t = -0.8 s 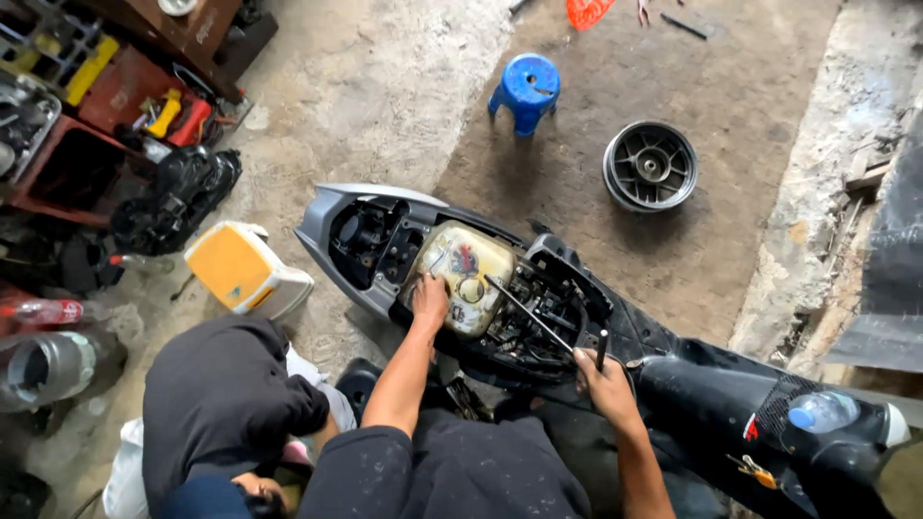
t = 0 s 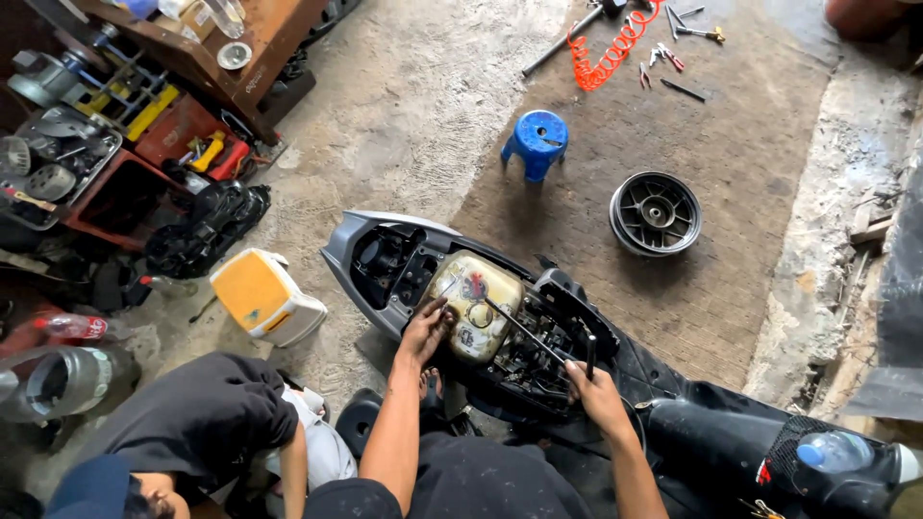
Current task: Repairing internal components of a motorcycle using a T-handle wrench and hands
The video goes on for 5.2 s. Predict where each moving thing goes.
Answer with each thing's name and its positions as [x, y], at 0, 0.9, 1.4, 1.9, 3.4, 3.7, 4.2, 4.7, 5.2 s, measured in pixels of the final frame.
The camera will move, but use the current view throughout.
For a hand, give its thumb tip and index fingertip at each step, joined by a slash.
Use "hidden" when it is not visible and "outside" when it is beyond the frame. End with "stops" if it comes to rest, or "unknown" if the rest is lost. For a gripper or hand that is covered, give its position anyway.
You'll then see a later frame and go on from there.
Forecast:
T-handle wrench: [542, 346] [540, 350] [537, 350] [532, 351] [469, 346] [468, 344] [447, 336] [445, 335] [446, 324]
left hand: [440, 309]/[446, 297] [451, 295]/[451, 296] [448, 282]/[447, 292] [449, 288]/[450, 293] [416, 318]/[411, 316] [418, 317]/[410, 316] [412, 313]/[416, 311] [421, 312]/[432, 317] [430, 306]/[434, 309]
right hand: [567, 362]/[564, 382] [578, 370]/[571, 380] [582, 377]/[572, 385] [579, 378]/[575, 394] [493, 370]/[483, 355] [489, 368]/[478, 350] [455, 353]/[457, 343] [419, 347]/[450, 330] [435, 330]/[466, 344]

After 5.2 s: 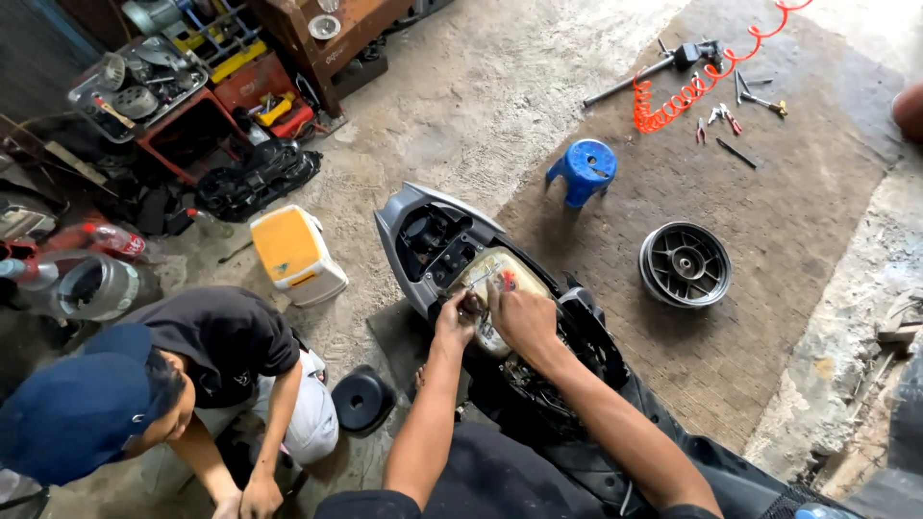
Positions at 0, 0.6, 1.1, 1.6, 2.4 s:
right hand: [484, 293]/[507, 317] [486, 299]/[499, 300] [488, 277]/[508, 305] [482, 301]/[472, 300] [467, 291]/[506, 314]

